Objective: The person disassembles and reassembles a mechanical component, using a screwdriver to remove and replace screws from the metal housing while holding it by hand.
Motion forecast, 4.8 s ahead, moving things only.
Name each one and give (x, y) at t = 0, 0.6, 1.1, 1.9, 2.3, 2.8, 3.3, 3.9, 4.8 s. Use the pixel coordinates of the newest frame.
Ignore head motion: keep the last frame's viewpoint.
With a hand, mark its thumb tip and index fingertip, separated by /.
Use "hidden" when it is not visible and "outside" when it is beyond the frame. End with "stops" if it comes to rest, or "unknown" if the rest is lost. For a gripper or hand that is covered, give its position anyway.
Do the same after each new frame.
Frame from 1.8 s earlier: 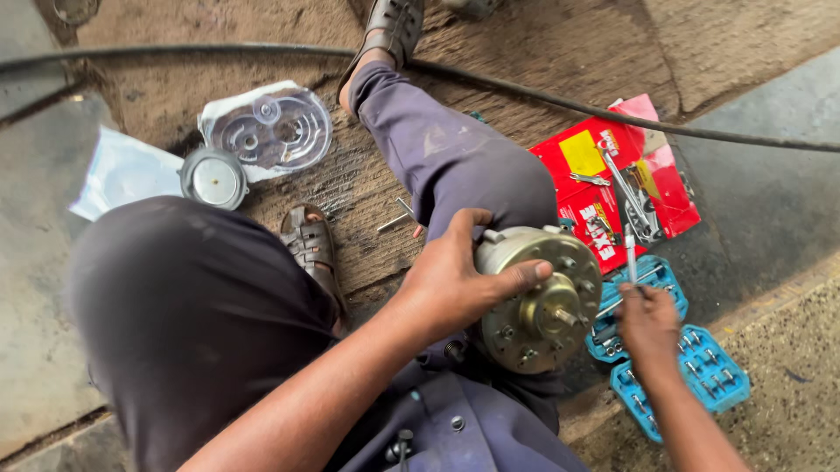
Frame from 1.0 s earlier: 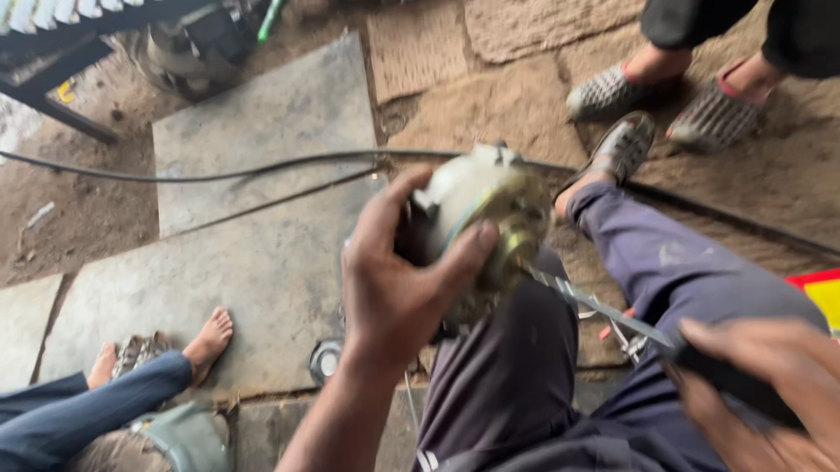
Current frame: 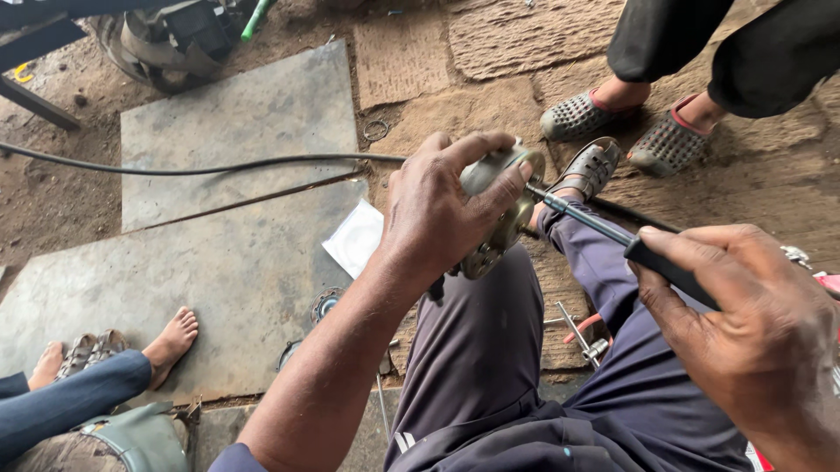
round metal housing with brass cover: (499, 210) (473, 246) (481, 250) (502, 232) (505, 222) (508, 225) (508, 226) (502, 227) (496, 234)
black-handled screwdriver: (637, 248) (631, 230) (625, 238) (653, 224) (654, 216) (646, 214) (641, 227) (642, 209) (637, 232)
left hand: (528, 174)/(504, 140) (522, 187)/(514, 168) (530, 188)/(535, 181) (554, 167)/(561, 169) (541, 158)/(551, 144) (530, 161)/(541, 169) (531, 169)/(543, 175) (526, 162)/(539, 170) (520, 177)/(536, 181)
right hand: (639, 268)/(656, 231) (626, 259)/(641, 222) (631, 234)/(644, 237) (656, 222)/(649, 244) (642, 244)/(686, 211) (643, 242)/(663, 222) (646, 212)/(655, 250) (635, 241)/(662, 213) (628, 252)/(656, 229)

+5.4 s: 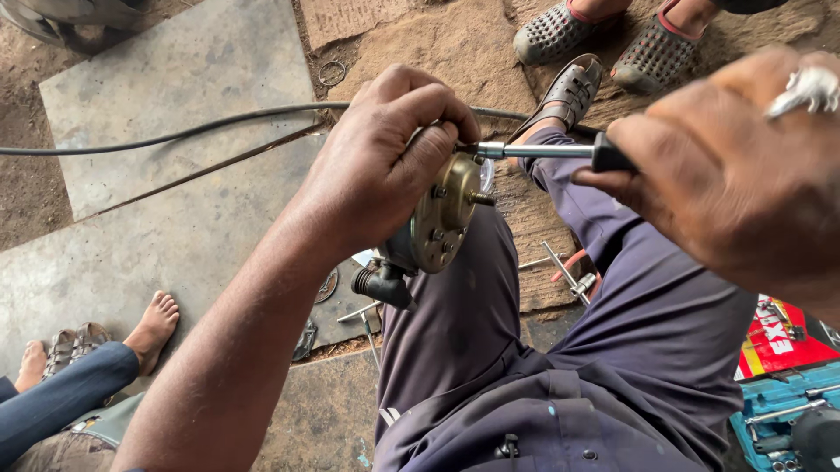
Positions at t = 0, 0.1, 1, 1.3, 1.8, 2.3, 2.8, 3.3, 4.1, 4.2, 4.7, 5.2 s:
round metal housing with brass cover: (433, 210) (433, 209) (429, 211) (430, 210) (434, 215) (439, 216) (441, 214) (428, 191) (428, 189) (429, 188) (431, 190) (438, 190)
black-handled screwdriver: (597, 153) (594, 166) (581, 180) (591, 161) (595, 175) (605, 185) (609, 186) (624, 205) (574, 263) stops
left hand: (443, 135)/(466, 137) (442, 129)/(463, 134) (445, 131)/(463, 136) (443, 131)/(458, 136) (446, 133)/(465, 135) (460, 136)/(475, 141) (474, 134)/(486, 141) (444, 116)/(467, 115) (442, 117)/(464, 108) (446, 113)/(464, 110) (450, 115)/(468, 112) (458, 117)/(479, 115)
right hand: (582, 197)/(623, 126) (589, 204)/(632, 167) (582, 184)/(603, 194) (603, 195)/(626, 133) (589, 207)/(633, 147) (595, 216)/(650, 185) (599, 228)/(642, 185) (630, 238)/(636, 217) (562, 283)/(581, 257) (560, 281)/(582, 253) (561, 277)/(583, 233) (561, 281)/(589, 263)

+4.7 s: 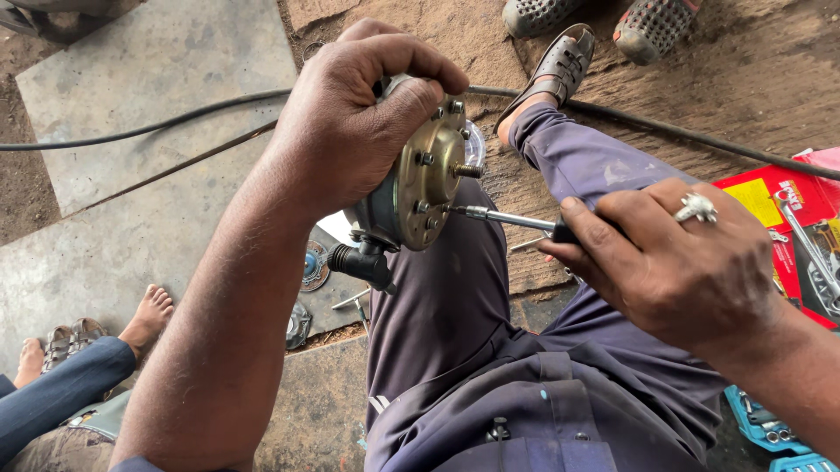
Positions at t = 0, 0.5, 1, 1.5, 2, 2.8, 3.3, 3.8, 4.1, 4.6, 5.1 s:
round metal housing with brass cover: (415, 168) (422, 168) (421, 171) (409, 178) (402, 185) (409, 184) (411, 176) (423, 184) (418, 191) (415, 192) (411, 186)
black-handled screwdriver: (558, 231) (560, 238) (553, 242) (557, 245) (547, 251) (543, 238) (560, 229) (616, 206) (594, 154) (589, 161) (586, 174)
left hand: (431, 88)/(451, 85) (439, 89)/(462, 87) (427, 98)/(453, 91) (426, 107)/(443, 102) (422, 114)/(438, 106) (427, 108)/(440, 96) (426, 102)/(442, 92) (446, 125)/(465, 108) (446, 130)/(466, 112) (439, 126)/(458, 109) (432, 119)/(454, 103)
right hand: (551, 254)/(573, 208) (553, 259)/(581, 240) (557, 243)/(575, 256) (552, 241)/(558, 271) (540, 258)/(550, 272) (546, 246)/(582, 259) (549, 245)/(596, 243) (577, 223)/(580, 234) (573, 176)/(617, 162) (571, 190)/(614, 168) (598, 164)/(596, 190)

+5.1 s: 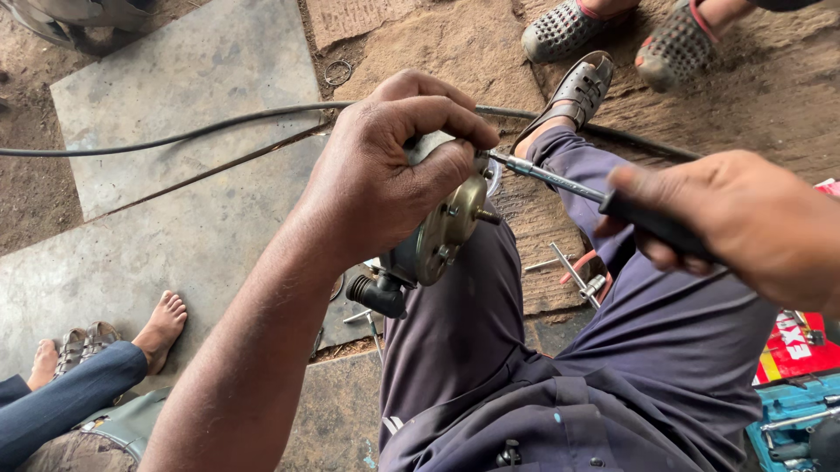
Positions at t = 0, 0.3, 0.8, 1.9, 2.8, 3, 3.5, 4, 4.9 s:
round metal housing with brass cover: (440, 214) (444, 214) (444, 215) (444, 213) (434, 206) (428, 200) (451, 190) (443, 212) (450, 213)
black-handled screwdriver: (609, 202) (617, 179) (613, 197) (620, 184) (601, 186) (597, 174) (607, 161) (625, 247) (580, 301)
left hand: (463, 150)/(485, 135) (470, 154)/(488, 140) (464, 152)/(486, 140) (462, 151)/(486, 141) (451, 141)/(475, 133) (444, 139)/(467, 130) (473, 140)/(490, 115) (471, 152)/(484, 134) (483, 149)/(491, 129)
right hand: (622, 193)/(618, 218) (644, 194)/(655, 179) (668, 216)/(677, 176) (673, 192)/(649, 196) (646, 214)/(642, 199) (621, 223)/(644, 161) (601, 174)/(639, 187) (642, 264)/(628, 238) (608, 302)/(605, 287)

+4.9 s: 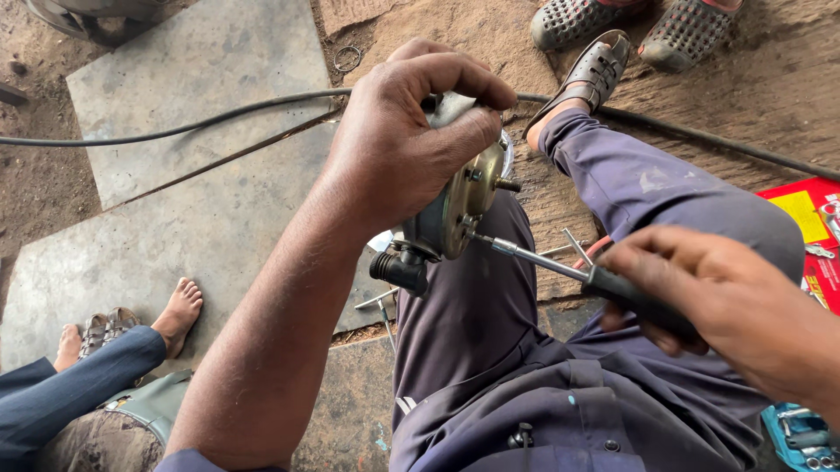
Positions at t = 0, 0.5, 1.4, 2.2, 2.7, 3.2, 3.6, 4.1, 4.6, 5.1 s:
black-handled screwdriver: (591, 278) (594, 270) (591, 273) (583, 279) (588, 279) (577, 278) (591, 264) (592, 271) (625, 191) (619, 188)
left hand: (492, 119)/(500, 99) (496, 122)/(505, 104) (489, 128)/(500, 107) (492, 129)/(504, 110) (493, 130)/(504, 109) (497, 135)/(506, 118) (489, 127)/(498, 106) (492, 134)/(500, 111) (473, 129)/(490, 103) (474, 130)/(491, 104)
right hand: (619, 278)/(617, 264) (652, 284)/(643, 267) (643, 314)/(661, 267) (648, 287)/(645, 309) (620, 319)/(642, 268) (602, 284)/(602, 283) (588, 286)/(610, 242) (596, 273)/(611, 293) (609, 205)/(638, 206) (616, 220)/(653, 173)

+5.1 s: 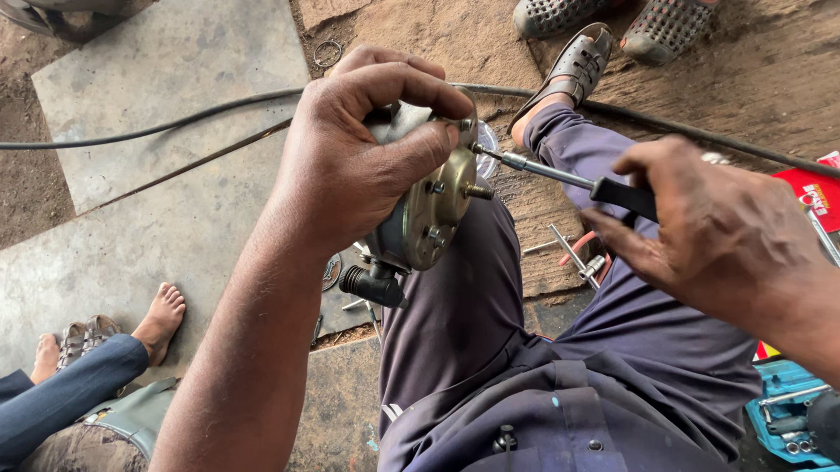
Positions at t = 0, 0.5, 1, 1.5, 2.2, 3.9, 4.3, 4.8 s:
left hand: (445, 138)/(461, 111) (440, 145)/(451, 115) (441, 145)/(451, 114) (437, 133)/(450, 108) (433, 134)/(448, 111) (431, 135)/(442, 114) (438, 134)/(449, 113) (440, 134)/(449, 114)
right hand: (595, 221)/(631, 172) (627, 231)/(641, 179) (634, 230)/(667, 165) (643, 215)/(678, 156) (641, 233)/(679, 165) (667, 237)/(659, 194) (640, 243)/(670, 174) (641, 245)/(666, 170)

